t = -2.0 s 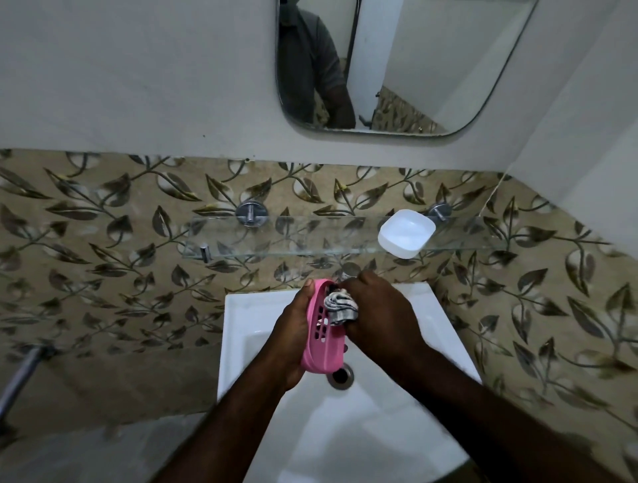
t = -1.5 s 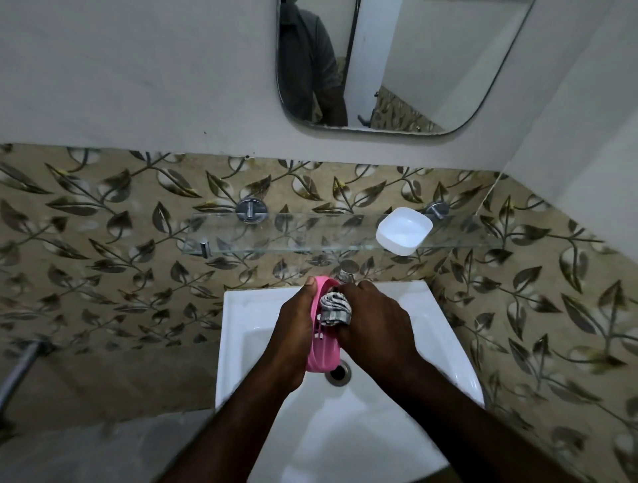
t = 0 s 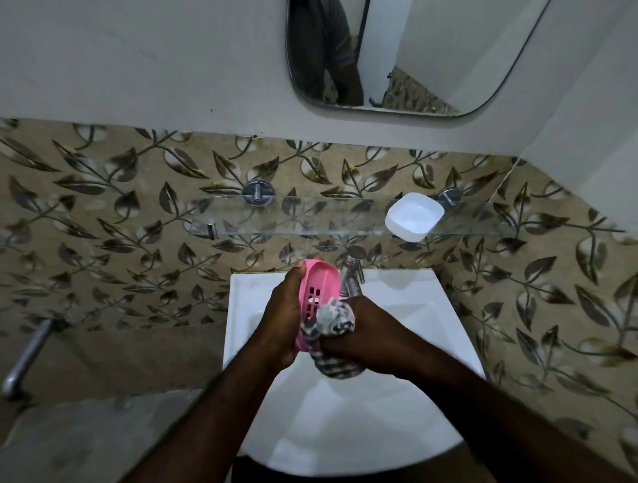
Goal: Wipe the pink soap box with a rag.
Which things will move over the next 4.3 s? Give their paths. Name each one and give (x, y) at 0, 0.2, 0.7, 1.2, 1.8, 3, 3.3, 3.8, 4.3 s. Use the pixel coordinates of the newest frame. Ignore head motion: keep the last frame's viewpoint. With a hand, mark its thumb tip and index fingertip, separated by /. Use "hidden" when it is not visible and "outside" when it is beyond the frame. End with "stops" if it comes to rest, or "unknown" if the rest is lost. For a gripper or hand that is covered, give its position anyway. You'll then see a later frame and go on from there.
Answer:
pink slotted soap box: (317, 302) (323, 303) (315, 301) (317, 311) (323, 304) (323, 287) (320, 283) (319, 295) (316, 301)
black and white checkered rag: (333, 329) (331, 339) (331, 310) (334, 312) (352, 288) (378, 289) (392, 280) (367, 279) (350, 298)
left hand: (304, 262)/(330, 277) (313, 265)/(332, 277) (306, 258)/(338, 277) (305, 266)/(344, 286) (314, 262)/(344, 274) (331, 290)/(325, 270) (321, 293)/(332, 262) (323, 319)/(329, 258) (326, 316)/(340, 289)
right hand: (319, 342)/(325, 340) (336, 341)/(329, 329) (325, 325)/(326, 323) (332, 325)/(321, 307) (345, 298)/(340, 271) (345, 296)/(360, 281) (376, 277)/(382, 266) (346, 277)/(351, 258) (352, 302)/(326, 270)

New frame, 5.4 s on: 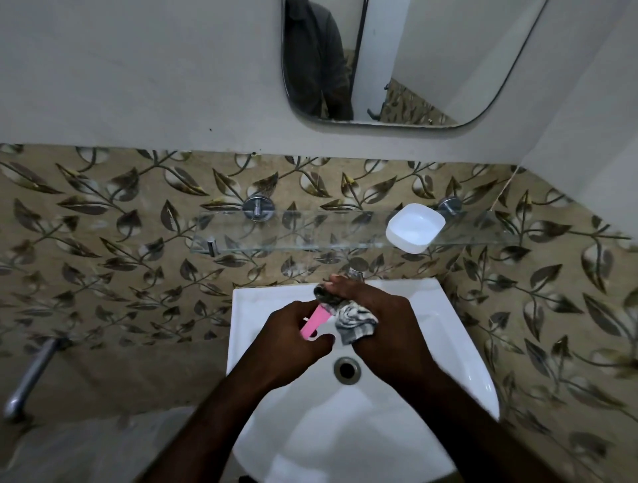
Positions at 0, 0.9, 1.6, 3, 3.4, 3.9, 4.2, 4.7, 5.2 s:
pink slotted soap box: (316, 321) (322, 310) (319, 321) (323, 309) (309, 316) (317, 313) (314, 318) (317, 320) (324, 316)
black and white checkered rag: (350, 317) (372, 298) (359, 305) (351, 304) (335, 319) (350, 307) (349, 313) (355, 313) (382, 299)
left hand: (334, 337)/(328, 313) (343, 328)/(339, 302) (323, 311)/(337, 309) (334, 318)/(330, 287) (324, 328)/(331, 323) (323, 319)/(318, 334) (319, 326)/(332, 313) (319, 326)/(328, 305) (324, 332)/(328, 303)
right hand: (347, 322)/(324, 285) (346, 303)/(344, 272) (350, 311)/(338, 271) (347, 306)/(344, 273) (340, 315)/(323, 285) (353, 311)/(341, 278) (349, 314)/(333, 286) (355, 317)/(342, 282) (361, 307)/(358, 278)

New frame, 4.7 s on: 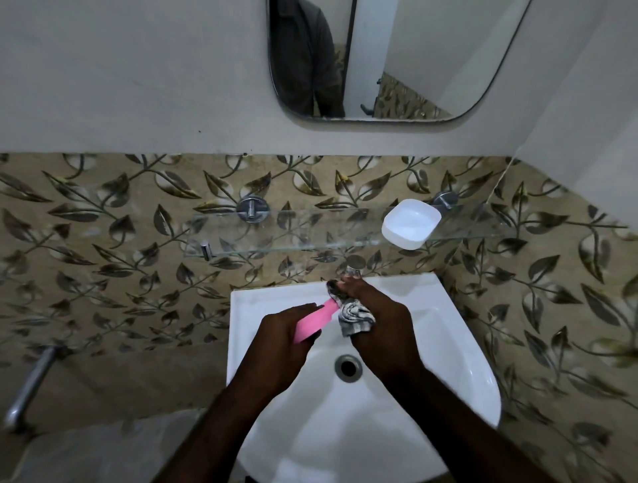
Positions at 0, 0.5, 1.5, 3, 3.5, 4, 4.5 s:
pink slotted soap box: (315, 321) (322, 316) (303, 333) (325, 313) (333, 315) (307, 322) (305, 306)
black and white checkered rag: (353, 313) (380, 298) (325, 358) (374, 297) (370, 289) (330, 334) (344, 304)
left hand: (317, 327)/(325, 305) (322, 333)/(325, 303) (314, 328)/(322, 332) (325, 329)/(334, 320) (349, 329)/(337, 289) (317, 328)/(330, 319) (324, 309)/(326, 283)
right hand: (353, 316)/(339, 282) (358, 306)/(354, 277) (315, 337)/(307, 312) (351, 299)/(350, 275) (352, 297)/(349, 275) (324, 313)/(309, 283) (335, 305)/(326, 262)

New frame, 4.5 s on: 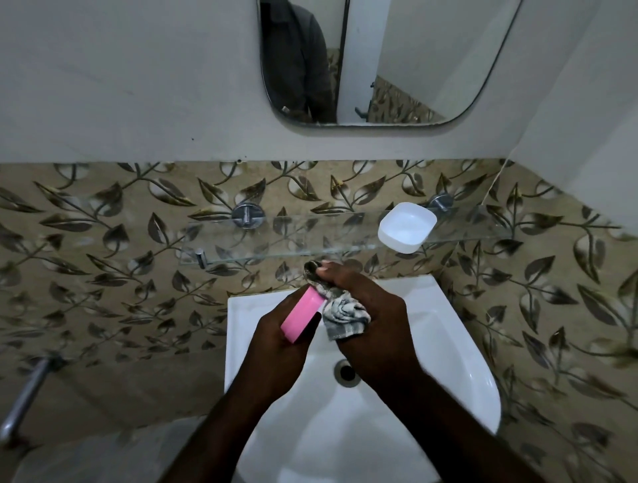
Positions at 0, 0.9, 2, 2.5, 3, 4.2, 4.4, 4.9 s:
pink slotted soap box: (302, 314) (317, 325) (324, 312) (319, 336) (314, 338) (307, 330) (301, 309) (302, 304)
black and white checkered rag: (341, 311) (349, 307) (374, 298) (364, 294) (329, 310) (317, 304) (311, 366) (305, 350)
left hand: (321, 315)/(323, 289) (337, 335)/(342, 307) (337, 328)/(310, 277) (305, 311)/(328, 306) (307, 305)/(337, 306) (293, 290)/(324, 293) (282, 286)/(312, 298) (276, 286)/(319, 301)
right hand: (332, 311)/(321, 269) (349, 305)/(341, 278) (352, 308)/(351, 291) (344, 308)/(341, 293) (327, 322)/(317, 295) (311, 315)/(298, 305) (307, 369)/(284, 357) (303, 357)/(286, 331)

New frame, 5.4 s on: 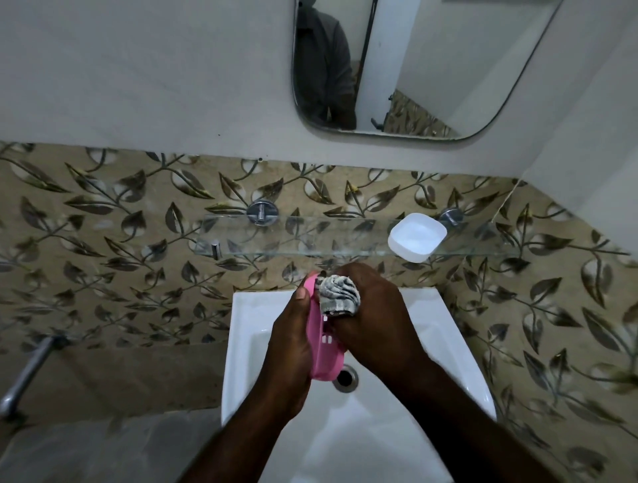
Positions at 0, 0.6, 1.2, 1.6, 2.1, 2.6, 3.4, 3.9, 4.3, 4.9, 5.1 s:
pink slotted soap box: (322, 330) (327, 317) (314, 316) (314, 314) (315, 299) (312, 298) (314, 312) (327, 327) (317, 321) (316, 311) (312, 314)
black and white checkered rag: (338, 296) (358, 286) (339, 320) (342, 313) (337, 340) (330, 352) (356, 308) (354, 312) (352, 344) (321, 373) (326, 335)
left hand: (305, 291)/(330, 285) (320, 280)/(330, 273) (302, 279)/(318, 279) (306, 278)/(319, 271) (307, 273)/(307, 253) (297, 275)/(307, 269) (294, 282)/(327, 286) (306, 290)/(345, 299) (297, 285)/(328, 296) stops
right hand: (328, 299)/(328, 287) (349, 286)/(349, 286) (330, 329)/(322, 314) (337, 323)/(328, 310) (328, 339)/(331, 341) (311, 354)/(319, 354) (348, 325)/(339, 306) (350, 331)/(340, 312) (351, 355)/(333, 335) (319, 377)/(300, 359) (321, 347)/(303, 320)

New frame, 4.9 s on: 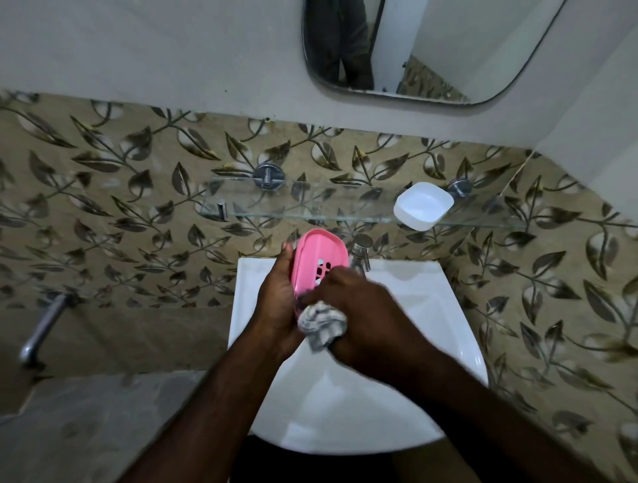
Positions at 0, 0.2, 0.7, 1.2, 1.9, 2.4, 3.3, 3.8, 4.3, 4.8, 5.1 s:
pink slotted soap box: (319, 271) (315, 274) (320, 273) (333, 262) (330, 246) (343, 258) (365, 288) (347, 288) (393, 295) (448, 254) (438, 223)
black and white checkered rag: (322, 325) (328, 290) (339, 269) (349, 276) (358, 277) (389, 290) (401, 275) (426, 287) (437, 295) (515, 219) (476, 210)
left hand: (297, 244)/(331, 263) (298, 247)/(333, 262) (300, 237)/(338, 247) (317, 232)/(348, 246) (320, 229)/(335, 224) (347, 236)/(344, 223) (374, 238)/(386, 249) (334, 247)/(375, 271) (408, 266)/(420, 274) (454, 216)/(471, 223) (413, 187)/(463, 200)
right hand: (320, 328)/(303, 311) (323, 301)/(306, 275) (336, 284)/(322, 252) (332, 283)/(331, 269) (341, 272)/(335, 258) (379, 284)/(375, 271) (383, 271)/(380, 255) (417, 284)/(416, 270) (445, 293)/(436, 277) (524, 196)/(522, 190) (481, 201)/(486, 195)

